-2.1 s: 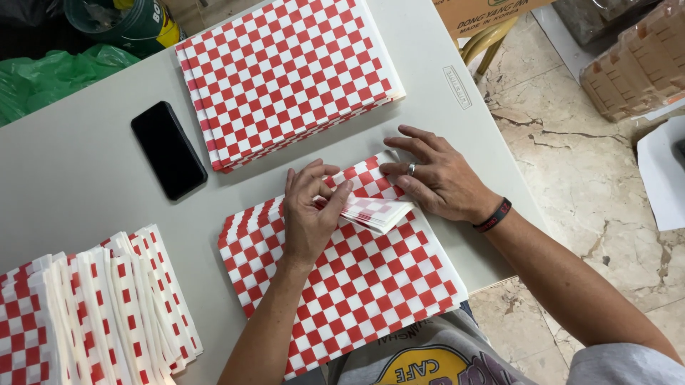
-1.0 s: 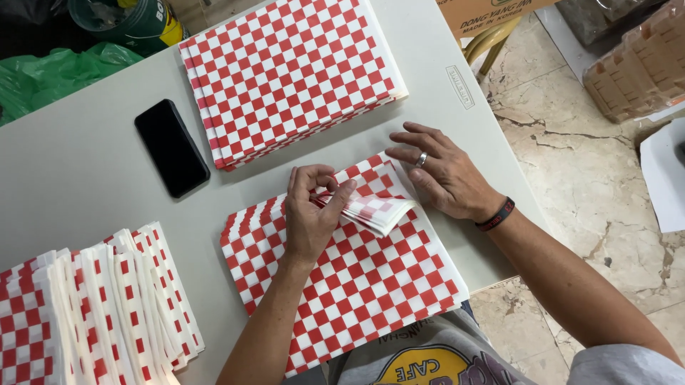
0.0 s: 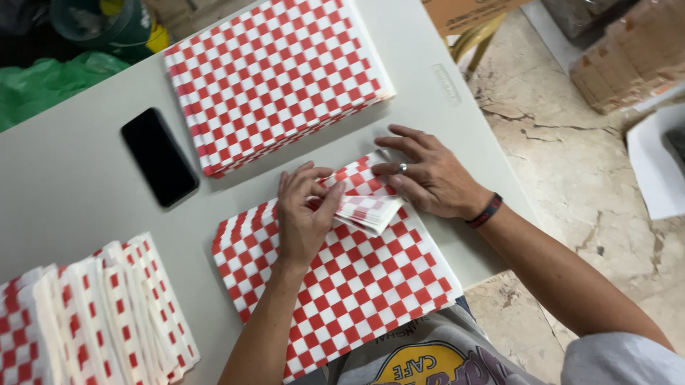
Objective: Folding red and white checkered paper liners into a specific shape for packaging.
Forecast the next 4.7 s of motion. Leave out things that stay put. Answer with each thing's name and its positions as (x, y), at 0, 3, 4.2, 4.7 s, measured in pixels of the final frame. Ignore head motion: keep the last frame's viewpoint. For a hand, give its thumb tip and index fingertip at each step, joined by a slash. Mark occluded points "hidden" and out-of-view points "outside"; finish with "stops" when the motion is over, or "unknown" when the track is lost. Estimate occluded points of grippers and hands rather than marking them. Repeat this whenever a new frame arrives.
right hand: (391, 180)/(372, 169) (446, 186)/(412, 165) (405, 186)/(383, 176) (414, 180)/(387, 147)

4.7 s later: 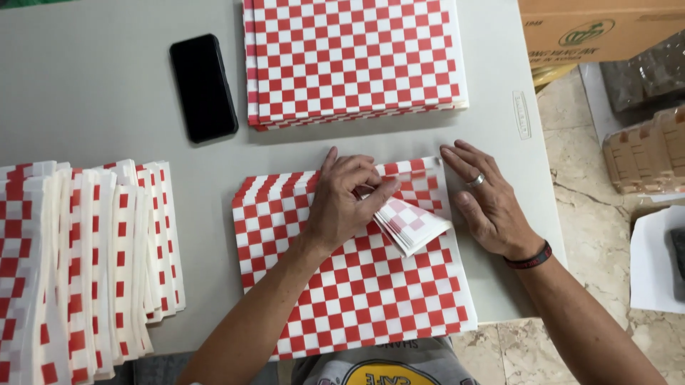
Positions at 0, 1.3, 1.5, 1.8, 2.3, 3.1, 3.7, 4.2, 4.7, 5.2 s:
left hand: (397, 186)/(379, 193) (395, 183)/(373, 195) (394, 185)/(373, 192) (396, 187)/(381, 175) (389, 185)/(385, 182) (396, 194)/(376, 196) (394, 196)/(386, 180) (387, 195)/(385, 191) (398, 193)/(377, 194) (395, 188)/(380, 176)
right hand: (460, 194)/(442, 152) (449, 193)/(426, 172) (445, 195)/(423, 173) (457, 192)/(442, 148) (457, 194)/(437, 157) (446, 194)/(424, 171) (457, 198)/(447, 149) (458, 195)/(443, 150) (449, 193)/(429, 171) (460, 193)/(443, 152)

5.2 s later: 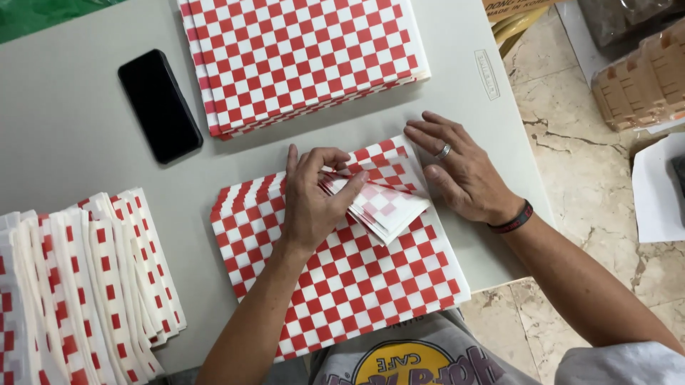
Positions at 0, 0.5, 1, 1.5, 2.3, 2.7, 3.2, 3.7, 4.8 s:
batch of red and white checkered paper liners: (340, 255) (341, 254) (343, 259) (345, 255) (341, 253) (340, 257) (338, 262) (338, 269) (348, 265)
left hand: (365, 176)/(350, 166) (363, 169)/(352, 188) (366, 172)/(351, 186) (365, 171)/(352, 183) (363, 172)/(346, 185) (361, 168)/(347, 185) (359, 168)/(345, 186) (366, 177)/(353, 168) (304, 197)/(282, 156)
right hand: (428, 170)/(405, 131) (418, 173)/(395, 154) (416, 179)/(392, 160) (430, 173)/(405, 131) (421, 176)/(394, 151) (422, 173)/(395, 153) (439, 165)/(421, 132) (397, 175)/(398, 176) (409, 209)/(406, 203)

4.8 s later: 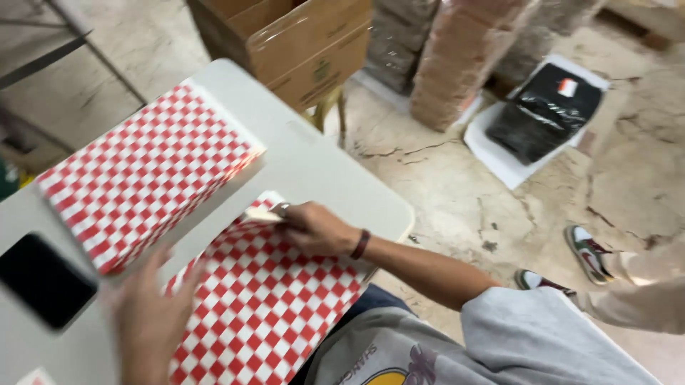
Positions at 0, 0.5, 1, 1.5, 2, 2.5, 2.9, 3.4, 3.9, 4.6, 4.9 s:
batch of red and white checkered paper liners: (262, 299) (285, 256) (268, 185) (233, 268) (194, 299) (221, 265) (220, 289) (211, 266) (127, 142) (148, 161) (148, 157)
right hand: (284, 231)/(281, 229) (271, 239)/(278, 235) (271, 224)/(263, 230) (298, 220)/(291, 215) unknown

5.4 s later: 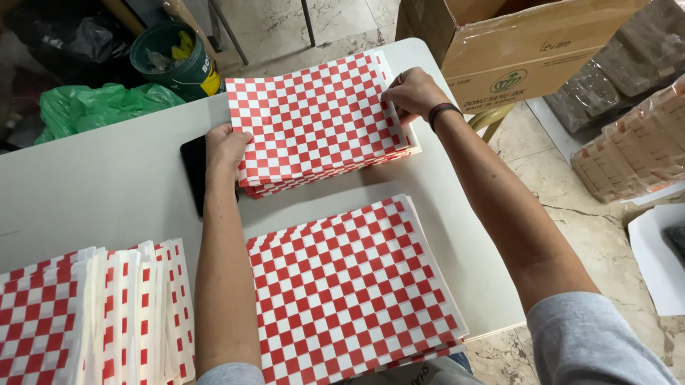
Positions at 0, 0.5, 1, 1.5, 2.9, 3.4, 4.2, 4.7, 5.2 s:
stack of red and white checkered paper liners: (351, 291) (351, 291) (351, 291) (351, 291) (346, 274) (415, 230) (357, 289) stops
left hand: (251, 127)/(244, 133) (252, 137)/(237, 142) (250, 139)/(236, 140) (237, 125)/(210, 106) (311, 245)/(305, 208) unknown
right hand: (388, 100)/(391, 100) (386, 106)/(386, 100) (383, 101)/(389, 105) (388, 86)/(393, 76) (421, 380)/(413, 346) unknown

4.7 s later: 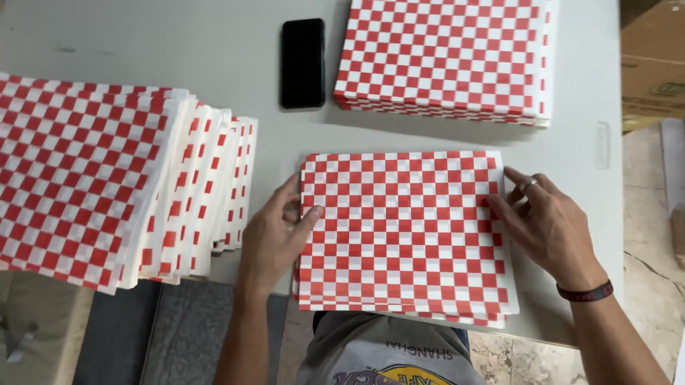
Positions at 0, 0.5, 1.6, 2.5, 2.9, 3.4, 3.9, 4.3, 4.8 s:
left hand: (318, 211)/(293, 174) (334, 207)/(315, 175) (426, 318)/(432, 288) (481, 196)/(476, 157) (480, 188)/(474, 165) (473, 183)/(455, 189) (470, 184)/(459, 182) (471, 167)/(459, 188) (473, 179)/(458, 184)
right hand: (494, 204)/(508, 173) (495, 183)/(507, 154) (462, 175)/(478, 171) (509, 209)/(518, 178) (511, 211)/(513, 175) (526, 202)/(516, 174) (539, 204)/(517, 171) (541, 197)/(530, 166) (526, 199)/(506, 173)

